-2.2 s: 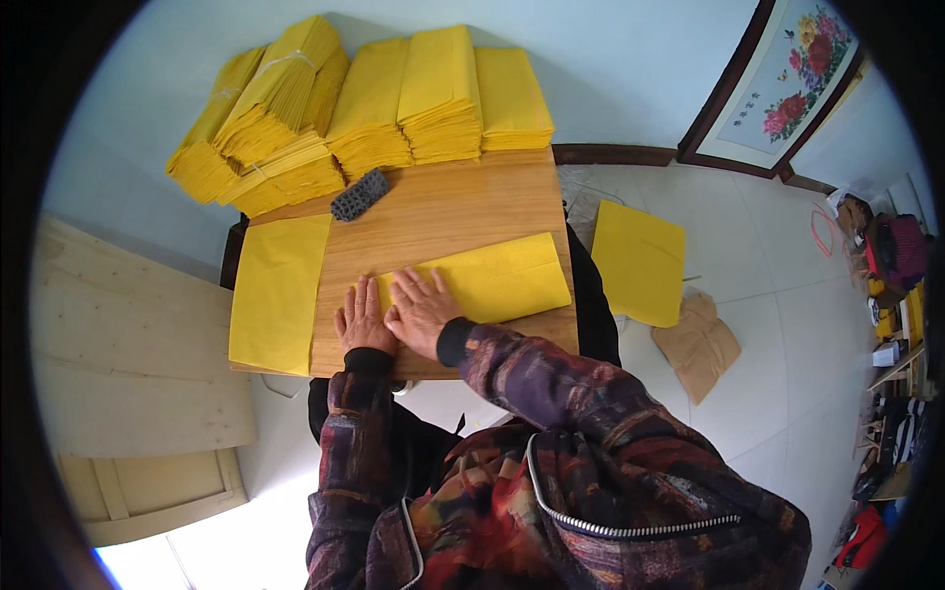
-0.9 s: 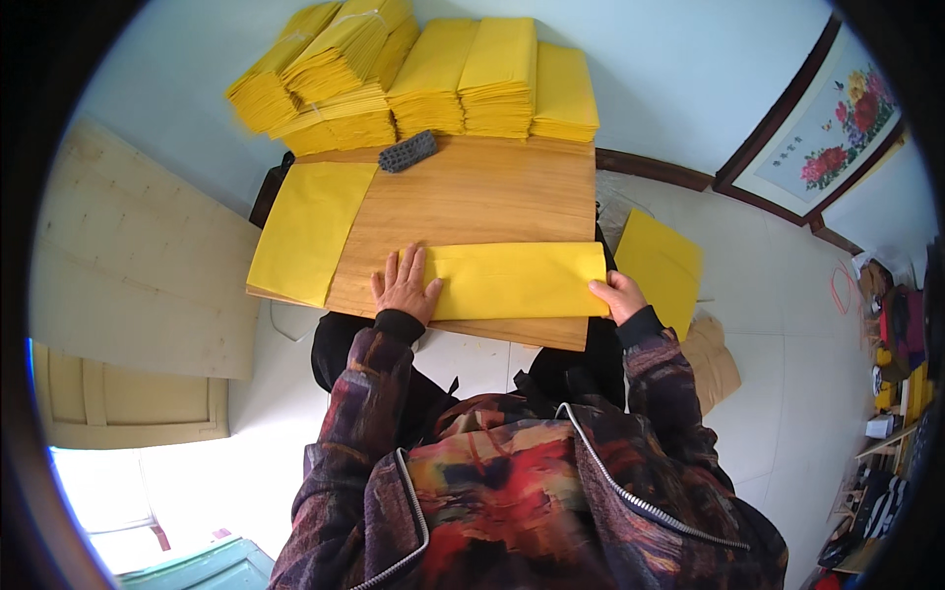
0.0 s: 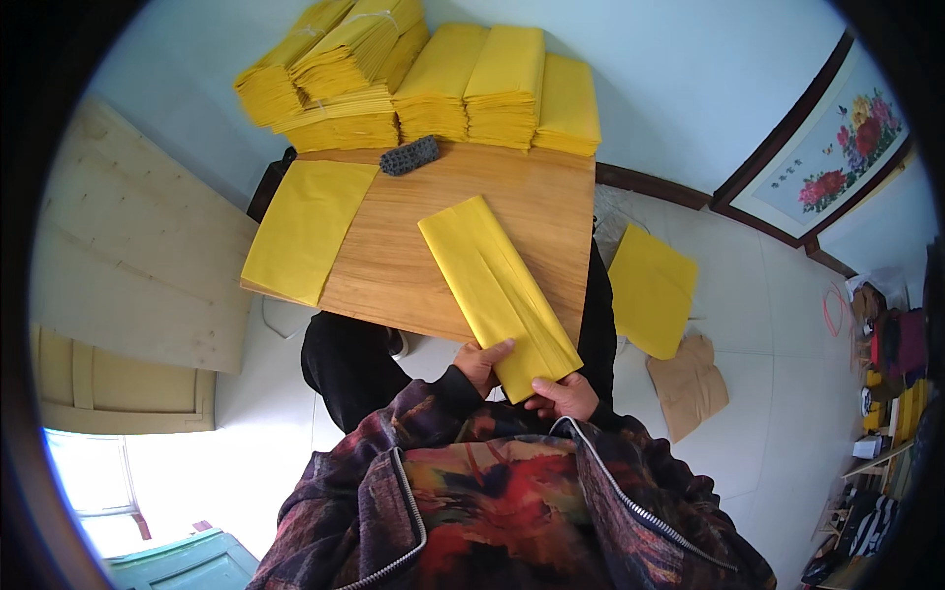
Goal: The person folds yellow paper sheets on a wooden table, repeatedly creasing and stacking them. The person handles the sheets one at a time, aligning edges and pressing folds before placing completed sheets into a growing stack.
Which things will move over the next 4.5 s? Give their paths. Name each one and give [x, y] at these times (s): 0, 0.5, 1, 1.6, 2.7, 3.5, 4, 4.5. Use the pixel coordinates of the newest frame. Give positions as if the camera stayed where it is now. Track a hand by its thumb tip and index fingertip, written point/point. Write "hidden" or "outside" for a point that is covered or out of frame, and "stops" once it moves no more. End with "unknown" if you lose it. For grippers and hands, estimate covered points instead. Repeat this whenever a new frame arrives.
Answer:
folded yellow paper sheet: [499, 295] [490, 297] [576, 183] [579, 94] [568, 104] stops
left hand: [509, 339]/[516, 334] [491, 357]/[494, 339] [550, 251]/[550, 236] [568, 130]/[558, 116] [560, 164]/[544, 138] [506, 290]/[509, 263] [514, 280]/[514, 259] [454, 302]/[458, 271]
right hand: [534, 380]/[529, 373] [532, 330]/[532, 316] [594, 242]/[595, 234] [599, 121]/[596, 122] [587, 126]/[596, 127] [543, 122]/[550, 105] [561, 152]/[568, 141] [511, 315]/[511, 290]

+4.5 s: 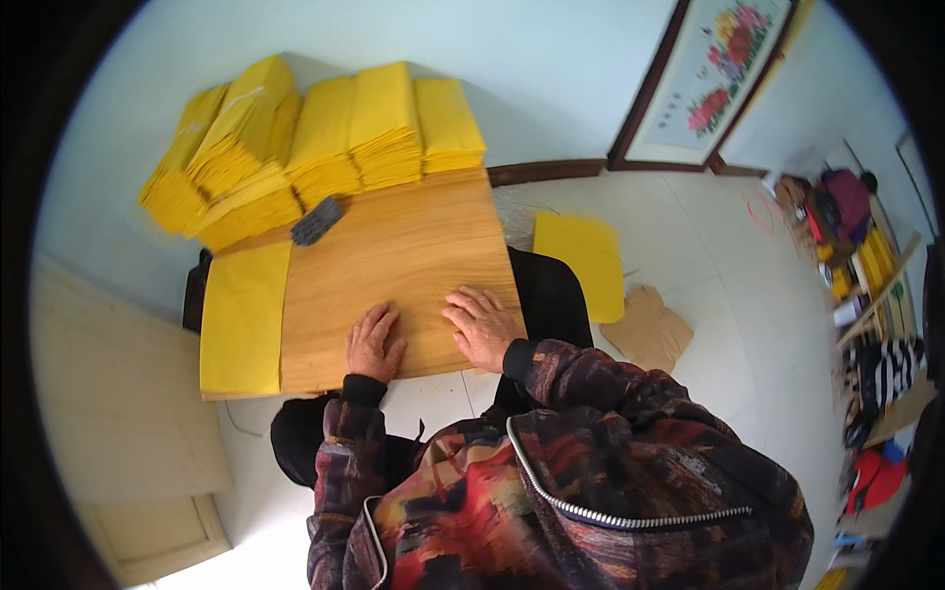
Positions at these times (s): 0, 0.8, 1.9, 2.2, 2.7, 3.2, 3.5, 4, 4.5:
small wooden folding stool: hidden [433, 406] [479, 434] [467, 438] [447, 467] hidden hidden hidden [443, 408]
left hand: [402, 344]/[396, 314] [374, 370]/[368, 327] [371, 345]/[367, 309] [372, 360]/[366, 321] [374, 379]/[369, 338] [379, 348]/[372, 315] [375, 349]/[367, 315] [355, 313]/[344, 280] [319, 246]/[319, 228]
right hand: [458, 335]/[449, 313] [482, 380]/[446, 348] [502, 448]/[505, 444] [488, 470]/[495, 470] [475, 465]/[485, 468] [497, 460]/[495, 453] [469, 441]/[456, 428] [458, 348]/[456, 341] [460, 357]/[457, 350]

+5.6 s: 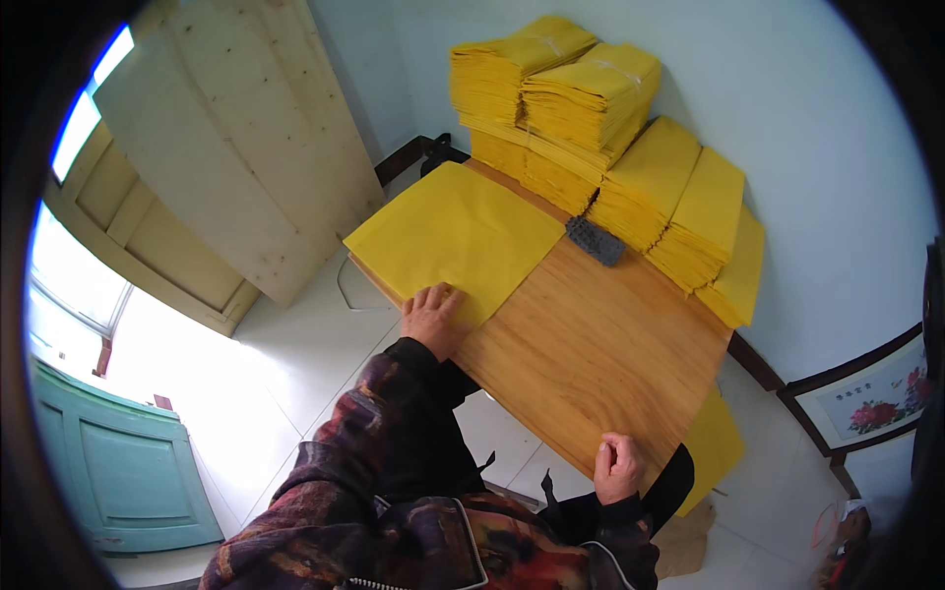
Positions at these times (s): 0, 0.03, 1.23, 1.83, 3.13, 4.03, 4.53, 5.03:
batch of flat yellow paper sheets: [715, 445] [715, 445] [715, 445] [715, 445] [715, 436] [741, 430] [803, 461] [701, 412]
left hand: [461, 324]/[456, 292] [465, 327]/[459, 294] [581, 475]/[608, 446] [573, 485]/[595, 455] [574, 485]/[591, 451] [583, 475]/[613, 448] [614, 465]/[637, 428] [546, 417]/[592, 373]
right hand: [605, 446]/[606, 440] [605, 445]/[606, 440] [650, 476]/[662, 468] [639, 467]/[659, 449] [645, 462]/[659, 450] [727, 468]/[738, 460] [847, 492]/[848, 473] [861, 492]/[876, 431]

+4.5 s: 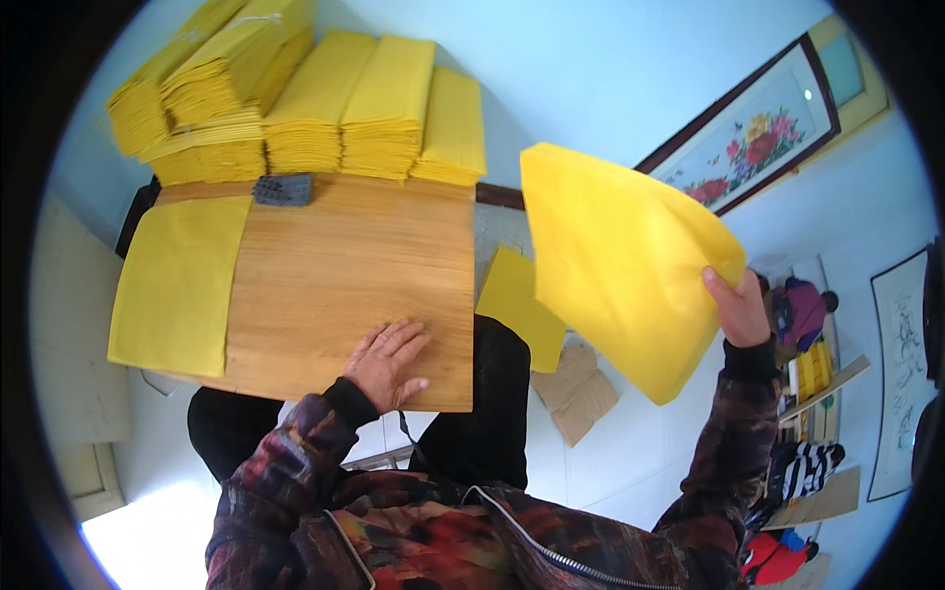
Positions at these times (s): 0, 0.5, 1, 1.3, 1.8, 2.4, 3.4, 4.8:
batch of flat yellow paper sheets: [628, 268] [452, 261] [246, 360] [224, 401] [336, 353] [348, 376] [134, 289] [174, 288]
left hand: [425, 382]/[423, 335] [298, 393]/[321, 320] [197, 446]/[196, 413] [187, 480]/[186, 449] [256, 417]/[264, 387] [276, 414]/[265, 372] [65, 295]/[72, 275] [124, 302]/[126, 296]
right hand: [707, 274]/[695, 256] [719, 278]/[692, 198] [349, 229]/[333, 219] [313, 276]/[300, 273] [463, 277]/[442, 266] [459, 353]/[459, 316] [196, 215]/[190, 219] [236, 233]/[238, 233]

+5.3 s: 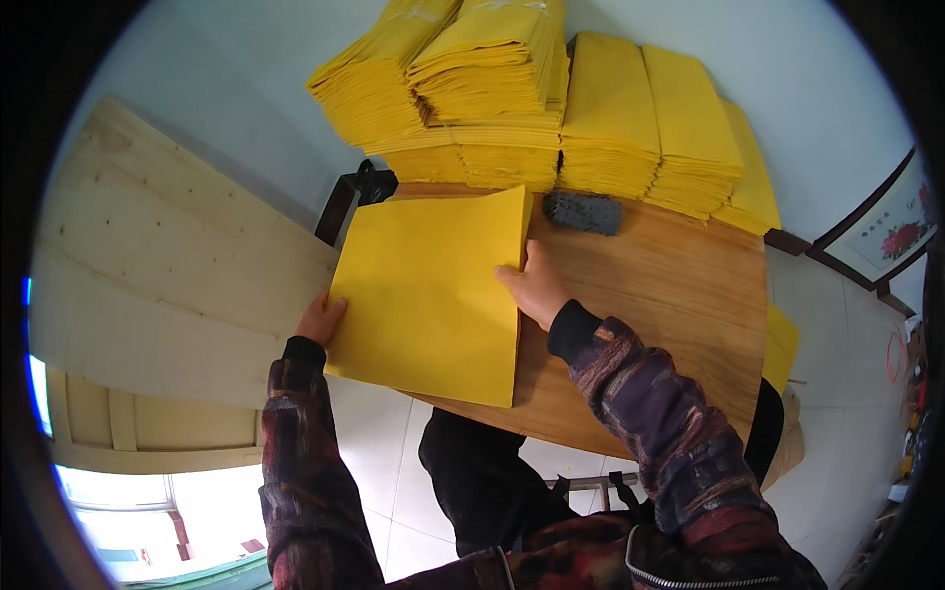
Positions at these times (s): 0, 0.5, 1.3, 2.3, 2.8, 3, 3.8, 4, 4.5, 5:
batch of flat yellow paper sheets: [428, 298] [430, 296] [433, 298] [430, 292] [440, 300] [441, 302] [445, 308] [442, 305] [447, 303] [450, 306]
left hand: [343, 300]/[339, 294] [347, 300]/[346, 295] [336, 319]/[337, 310] [321, 306]/[323, 287] [338, 313]/[340, 299] [340, 318]/[342, 303] [338, 314]/[340, 305] [338, 313]/[341, 304] [342, 307]/[343, 301] [346, 309]/[344, 309]
right hand: [496, 266]/[508, 256] [501, 265]/[509, 246] [517, 294]/[521, 264] [506, 291]/[507, 270] [510, 296]/[513, 274] [511, 295]/[514, 275] [512, 299]/[519, 261] [503, 296]/[519, 244] [508, 310]/[505, 275] [522, 335]/[529, 291]

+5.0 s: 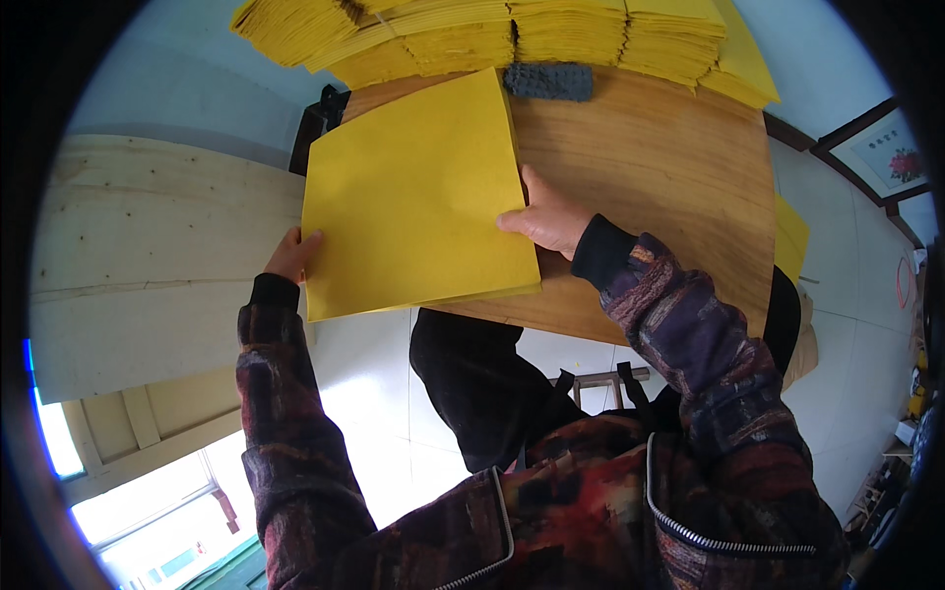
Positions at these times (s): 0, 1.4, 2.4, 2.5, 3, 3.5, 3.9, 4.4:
batch of flat yellow paper sheets: [419, 202] [418, 202] [406, 212] [407, 211] [398, 190] [395, 190] [388, 187] [388, 187]
left hand: [318, 231]/[319, 233] [324, 235]/[318, 231] [301, 269]/[276, 263] [310, 293]/[284, 293] [315, 247]/[286, 258] [334, 261]/[294, 265] [396, 257]/[357, 245] [395, 248]/[366, 233]
right hand: [499, 220]/[504, 174] [513, 230]/[529, 193] [531, 261]/[525, 207] [529, 274]/[522, 218] [488, 273]/[485, 214] [522, 282]/[510, 237] [552, 299]/[539, 258] [560, 297]/[545, 257]

